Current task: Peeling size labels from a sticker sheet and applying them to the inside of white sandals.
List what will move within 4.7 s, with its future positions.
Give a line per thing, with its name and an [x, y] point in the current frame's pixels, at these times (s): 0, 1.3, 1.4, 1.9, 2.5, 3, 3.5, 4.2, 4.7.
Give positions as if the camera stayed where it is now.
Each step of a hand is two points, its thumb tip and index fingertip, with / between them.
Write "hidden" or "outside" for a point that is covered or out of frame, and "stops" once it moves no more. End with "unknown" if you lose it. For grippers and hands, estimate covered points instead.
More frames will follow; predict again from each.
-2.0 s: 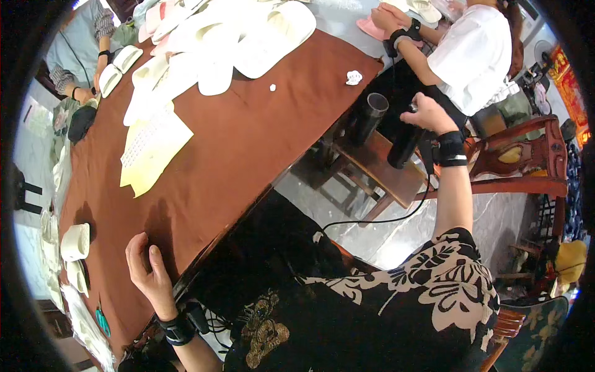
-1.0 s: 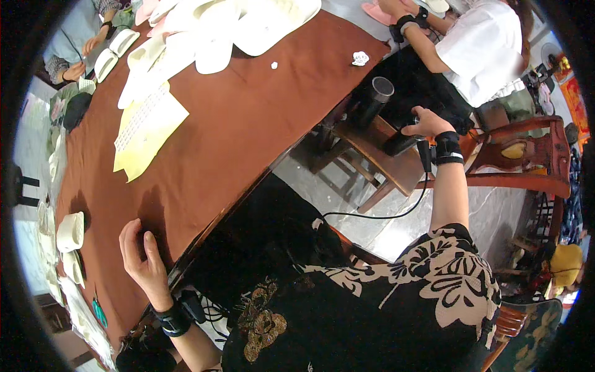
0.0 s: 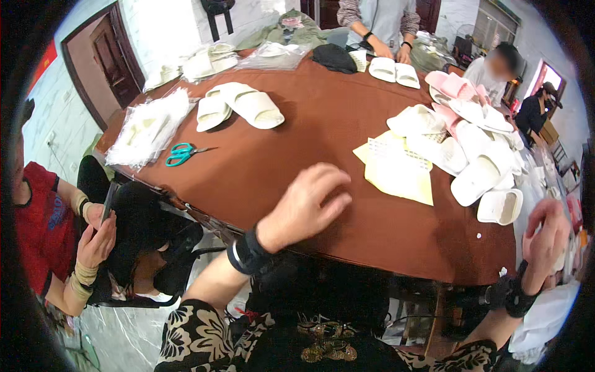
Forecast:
white slide sandal: [256, 108] [237, 162] [256, 171] [294, 204] [246, 174] [230, 164] [242, 143] stops
white slide sandal: [231, 95] [252, 128] [275, 122] [323, 157] [324, 125] [277, 141] [284, 136] [284, 136] [289, 131]
left hand: [344, 198]/[345, 180] [219, 180]/[227, 158] [231, 191]/[240, 162] [262, 217]/[269, 201] [188, 203]/[195, 190] [180, 121]/[191, 119] [242, 155]/[242, 131] [269, 170]/[283, 153] [271, 166]/[285, 151]
right hand: [556, 200]/[536, 222] [368, 127]/[363, 128] [350, 129]/[347, 129] [356, 133]/[346, 141] [363, 95]/[352, 101] [291, 75]/[286, 82] [333, 126]/[329, 121] [335, 130]/[332, 125] [338, 128]/[335, 121]

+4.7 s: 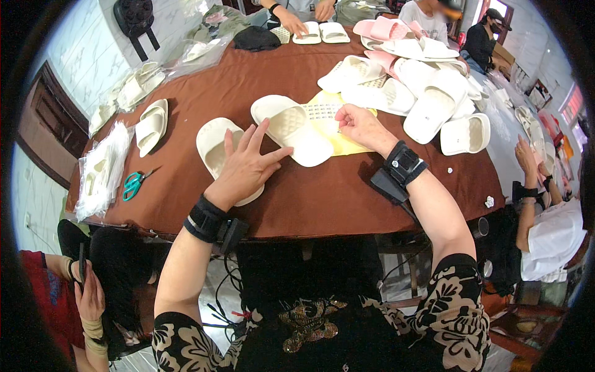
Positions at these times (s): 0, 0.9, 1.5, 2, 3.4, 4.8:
white slide sandal: [228, 160] [228, 160] [228, 160] [228, 160] [228, 160] [261, 157]
white slide sandal: [293, 130] [305, 126] [321, 125] [319, 124] [320, 123] [312, 145]
small size label: [336, 119] [318, 126] [327, 129] [324, 136] [325, 137] [314, 158]
left hand: [274, 165]/[288, 150] [285, 159]/[300, 145] [299, 105]/[298, 98] [310, 137]/[308, 101] [310, 139]/[306, 103] [233, 164]/[225, 138]
right hand: [341, 127]/[339, 121] [327, 126]/[324, 122] [335, 133]/[329, 126] [329, 134]/[324, 129] [335, 132]/[332, 124] [313, 128]/[314, 110]

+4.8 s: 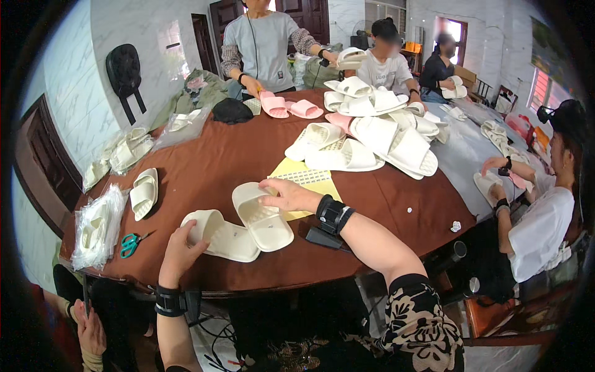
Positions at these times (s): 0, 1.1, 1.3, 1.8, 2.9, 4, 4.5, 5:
white slide sandal: [220, 236] [233, 238] [232, 239] [231, 238] [239, 241] [300, 177] [394, 181] [399, 179]
white slide sandal: [262, 217] [252, 220] [250, 221] [263, 216] [278, 199] [348, 171] [417, 188] [423, 184]
small size label: [270, 227] [244, 236] [242, 234] [251, 234] [264, 214] hidden hidden hidden
left hand: [205, 244]/[194, 224] [226, 258]/[210, 237] [228, 260]/[210, 238] [229, 261]/[209, 239] [209, 256]/[194, 242] [214, 248]/[192, 220] [218, 245]/[208, 227] [224, 245]/[215, 230]
right hand: [261, 202]/[260, 186] [266, 204]/[257, 179] [264, 208]/[258, 182] [273, 190]/[272, 173] [301, 173]/[288, 160] [373, 172]/[361, 159] [435, 200]/[435, 185] [412, 203]/[402, 188]

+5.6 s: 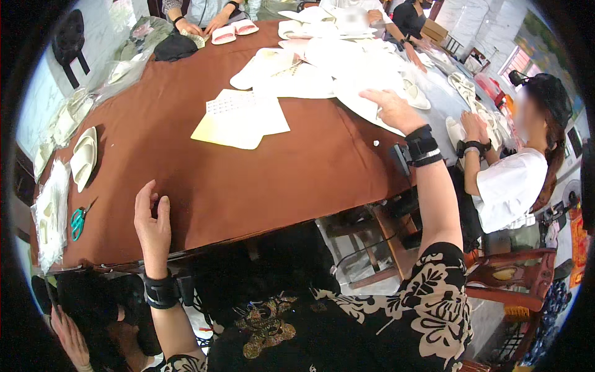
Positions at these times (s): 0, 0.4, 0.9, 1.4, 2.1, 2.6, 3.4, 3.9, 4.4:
right hand: [384, 107]/[363, 94] [378, 97]/[359, 86] [378, 135]/[371, 130] [378, 142]/[377, 141] [381, 144]/[373, 135] [410, 144]/[407, 134] [429, 165]/[430, 165] [425, 167]/[428, 165] [428, 174]/[433, 169]

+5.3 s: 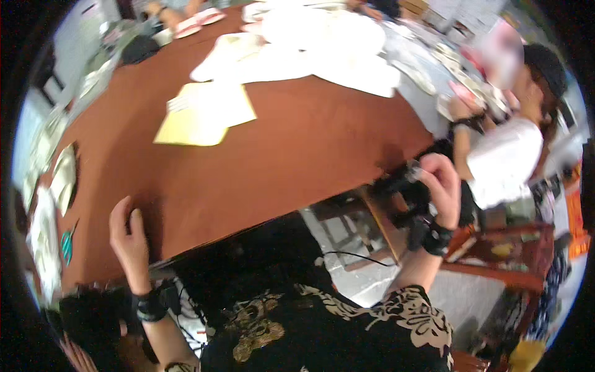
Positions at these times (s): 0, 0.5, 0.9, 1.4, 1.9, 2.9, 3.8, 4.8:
crumpled white paper wad: [415, 171] [221, 242] [171, 261] [108, 269] [107, 270] [123, 267] [123, 266] [117, 269]
left hand: [134, 209]/[129, 197] [228, 256]/[212, 231] [168, 257]/[165, 254] [109, 272]/[106, 271] [108, 267]/[105, 268] [122, 264]/[121, 265] [121, 264]/[120, 264] [116, 265]/[113, 271]
right hand: [421, 174]/[427, 172] [239, 227]/[237, 224] [211, 246]/[198, 239] [265, 187]/[257, 185] [265, 189]/[254, 186] [265, 189]/[252, 187] unknown

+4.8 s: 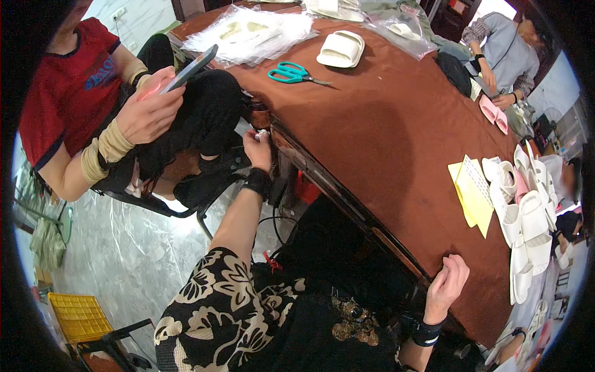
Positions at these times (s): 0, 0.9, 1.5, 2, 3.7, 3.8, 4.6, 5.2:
crumpled white paper wad: [261, 135] [249, 131] hidden hidden hidden hidden hidden hidden
left hand: [265, 132]/[256, 130] [248, 126]/[248, 127] [249, 125]/[248, 125] [245, 128]/[245, 124] [132, 96]/[131, 90] [133, 96]/[132, 90] [113, 105]/[116, 95] [189, 121]/[190, 75]

